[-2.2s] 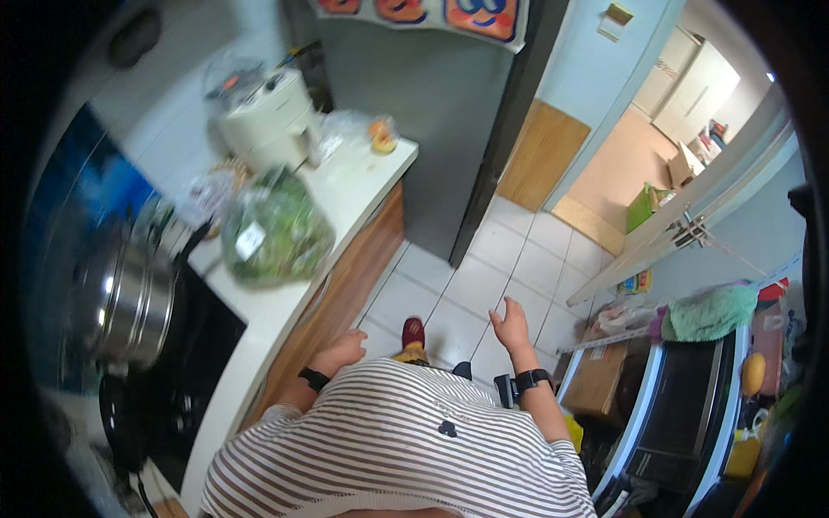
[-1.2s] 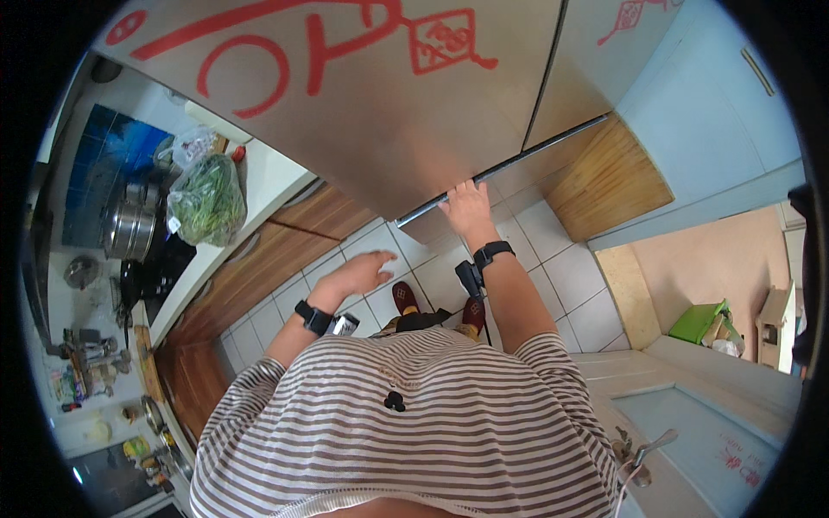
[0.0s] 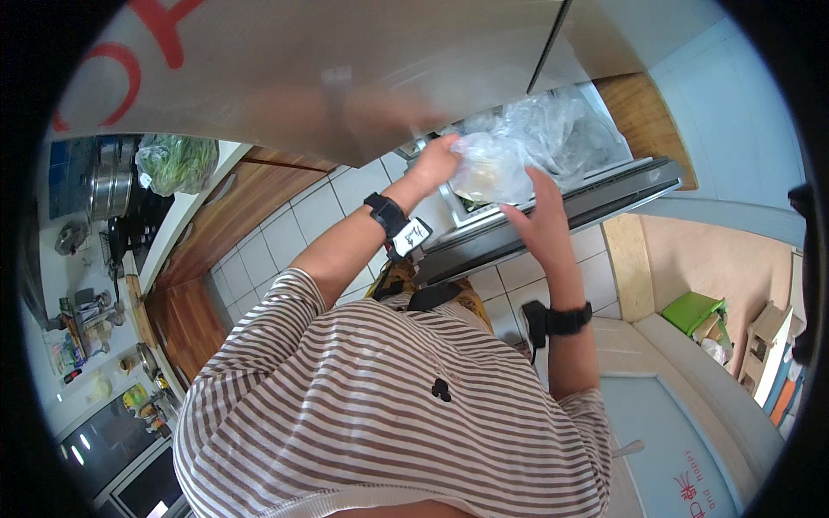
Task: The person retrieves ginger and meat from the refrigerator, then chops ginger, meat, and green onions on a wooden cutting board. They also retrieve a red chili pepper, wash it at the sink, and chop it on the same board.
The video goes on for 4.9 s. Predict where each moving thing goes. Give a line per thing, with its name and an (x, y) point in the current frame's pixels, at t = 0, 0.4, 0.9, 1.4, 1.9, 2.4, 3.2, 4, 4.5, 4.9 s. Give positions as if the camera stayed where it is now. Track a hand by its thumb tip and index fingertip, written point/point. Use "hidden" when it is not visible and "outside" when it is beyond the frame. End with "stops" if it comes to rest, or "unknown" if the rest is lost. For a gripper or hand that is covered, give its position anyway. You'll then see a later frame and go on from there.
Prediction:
steel refrigerator drawer: (557, 210) (557, 210) (557, 210) (557, 210) (557, 210) (557, 210) (563, 176) (564, 160) (564, 160) (546, 126)
clear plastic bag with round flatbread: (491, 168) (536, 149) (565, 150) (548, 142) (551, 146) (548, 118) (542, 122) (525, 88) (510, 34) (510, 34)
small piece of ginger: hidden hidden hidden hidden hidden hidden hidden (453, 104) (476, 90) (357, 146)
left hand: (460, 159)/(470, 150) (458, 157)/(458, 145) (475, 179)/(486, 169) (480, 145)/(477, 126) (483, 138)/(476, 117) (502, 183)/(513, 174) (504, 104)/(493, 86) (449, 111)/(452, 106) (475, 90)/(475, 95) (354, 151)/(357, 157)
right hand: (513, 200)/(529, 173) (559, 145)/(567, 134) (592, 143)/(607, 137) (569, 164)/(594, 122) (553, 164)/(562, 152) (523, 161)/(514, 144) (510, 191)/(523, 162) (455, 117)/(452, 96) (522, 218)/(541, 216) (486, 168)/(518, 168)

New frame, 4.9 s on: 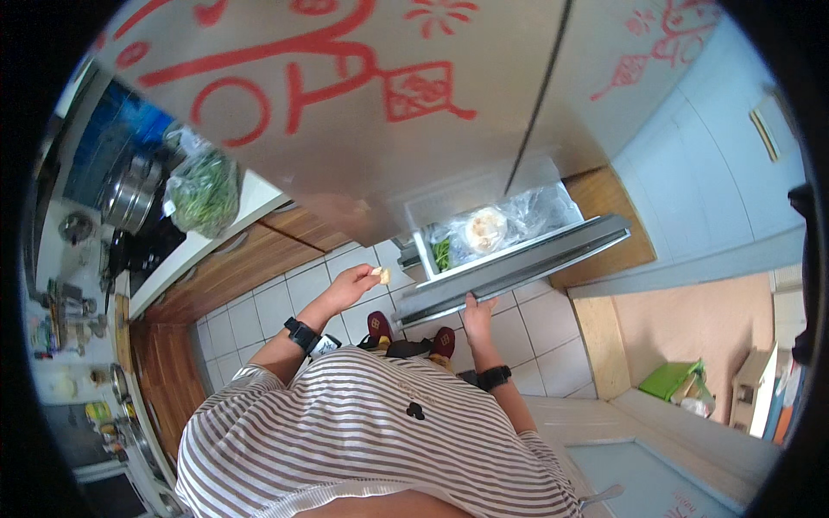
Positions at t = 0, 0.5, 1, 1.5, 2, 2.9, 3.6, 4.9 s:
small piece of ginger: (381, 275) (246, 320) (147, 313) (111, 314) (133, 348) (140, 288) (130, 279) (130, 279)
steel cleaver: hidden hidden (110, 248) (110, 248) (110, 248) (124, 264) (112, 275) (110, 277)
left hand: (378, 278)/(378, 281) (259, 318)/(262, 321) (165, 314)/(166, 304) (125, 322)/(126, 316) (144, 352)/(146, 353) (149, 292)/(147, 294) (157, 296)/(155, 294) (153, 291)/(152, 289)
right hand: (468, 294)/(493, 293) (506, 252)/(498, 254) (417, 305)/(416, 310) (241, 268)/(247, 271) (191, 298)/(194, 298) (180, 271)/(177, 259) (155, 282)/(159, 276) (151, 283)/(155, 279)

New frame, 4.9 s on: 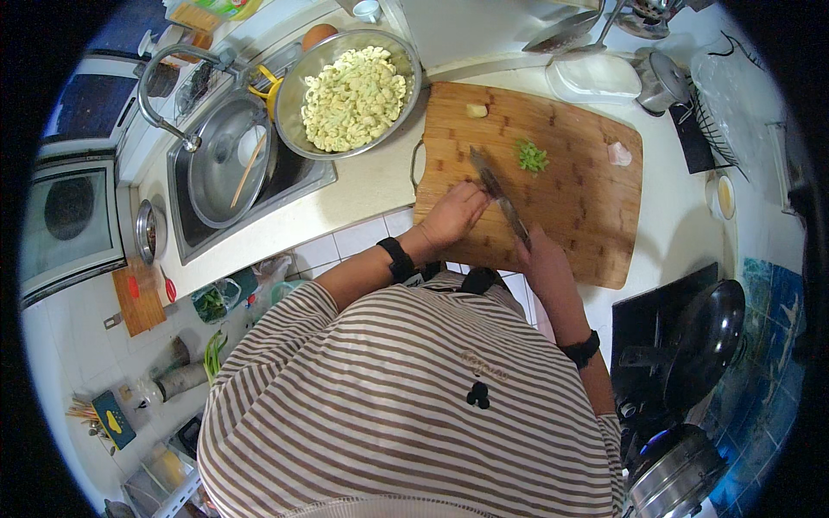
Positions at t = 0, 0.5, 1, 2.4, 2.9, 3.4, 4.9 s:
steel cleaver: (497, 192) (495, 174) (490, 154) (617, 141) (535, 113) (515, 90) (576, 126)
small piece of lean pink meat: (486, 194) (476, 175) (484, 170) (488, 146) (494, 148) hidden (464, 156)
left hand: (487, 208)/(489, 198) (481, 190)/(479, 181) (483, 184)/(478, 179) (484, 156)/(478, 149) (479, 161)/(478, 152) (492, 166)/(488, 156) (464, 160)/(464, 150)
right hand: (518, 240)/(530, 242) (514, 231)/(527, 231) (507, 214)/(522, 215) (521, 195)/(535, 194) (524, 191)/(540, 191) (512, 189)/(529, 192) (522, 192)/(538, 195)

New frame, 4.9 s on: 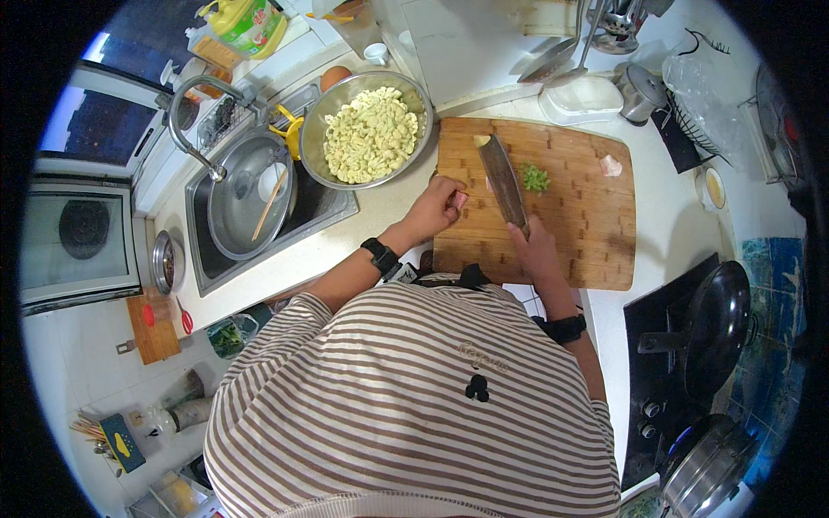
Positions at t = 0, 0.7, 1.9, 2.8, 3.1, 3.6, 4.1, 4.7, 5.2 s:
steel cleaver: (503, 181) (500, 183) (470, 173) (482, 191) (469, 176) (489, 188) (486, 195) (467, 176) (482, 183)
right hand: (509, 224)/(523, 225) (508, 227)/(523, 230) (489, 216)/(503, 214) (501, 232)/(517, 230) (489, 219)/(501, 211) (503, 230)/(519, 231) (505, 237)/(523, 237) (488, 218)/(502, 212) (499, 224)/(511, 218)

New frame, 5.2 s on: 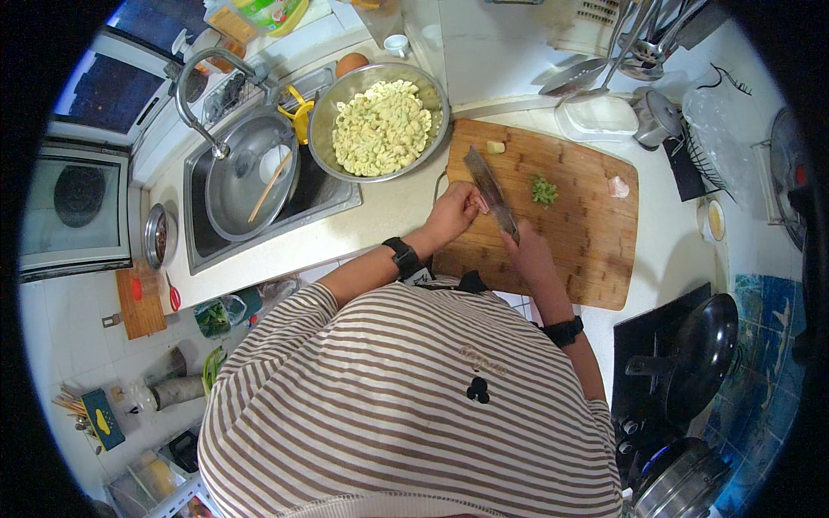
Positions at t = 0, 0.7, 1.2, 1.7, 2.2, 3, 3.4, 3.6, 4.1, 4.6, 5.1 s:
steel cleaver: (490, 189) (495, 184) (492, 197) (481, 181) (486, 196) (514, 179) (531, 186) (529, 190) (505, 200) (490, 202) (483, 183)
small piece of lean pink meat: (481, 203) (481, 206) (481, 204) (479, 203) (480, 205) (490, 206) (503, 206) (499, 205) (473, 204) stops
left hand: (476, 204)/(474, 200) (479, 208)/(476, 205) (475, 205)/(473, 196) (475, 206)/(473, 200) (473, 205)/(470, 199) (477, 202)/(473, 198) (498, 200)/(495, 194) (497, 199)/(490, 194) (472, 199)/(470, 201) (472, 210)/(468, 196) (475, 212)/(471, 202)
right hand: (502, 232)/(514, 227) (500, 225)/(511, 229) (503, 242)/(518, 238) (493, 227)/(507, 224) (500, 241)/(512, 229) (512, 223)/(522, 224) (527, 231)/(538, 237) (525, 237)/(538, 239) (506, 239)/(520, 237) (501, 249)/(514, 221) (493, 227)/(506, 218)

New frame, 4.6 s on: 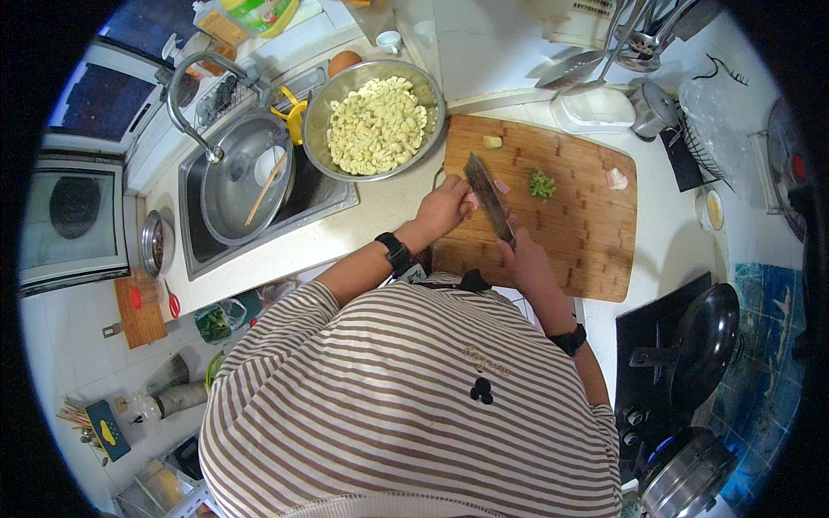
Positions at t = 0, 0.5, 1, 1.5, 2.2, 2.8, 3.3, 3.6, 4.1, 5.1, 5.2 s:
steel cleaver: (488, 197) (481, 179) (535, 181) (483, 204) (495, 202) (496, 179) (492, 216) (498, 237) (531, 238) stops
small piece of lean pink meat: (474, 199) (472, 201) (504, 209) (515, 210) (481, 201) (520, 208) (508, 204) (506, 206) (506, 206) hidden hidden
left hand: (470, 206)/(466, 192) (473, 208)/(469, 197) (504, 186)/(499, 181) (450, 179)/(442, 177) (469, 207)/(469, 197) (470, 210)/(476, 198) (458, 173)/(463, 166) (490, 227)/(508, 228) (466, 190)/(468, 179) (507, 225)/(518, 213) (496, 223)/(507, 213)
right hand: (501, 244)/(513, 215) (492, 222)/(505, 213) (530, 227)/(541, 231) (498, 249)/(511, 245) (508, 247)/(523, 246) (499, 219)/(514, 205) (518, 260)/(531, 253) (515, 260)/(522, 254) (537, 282)/(548, 276) (534, 283)/(536, 286) (536, 283)/(536, 286)

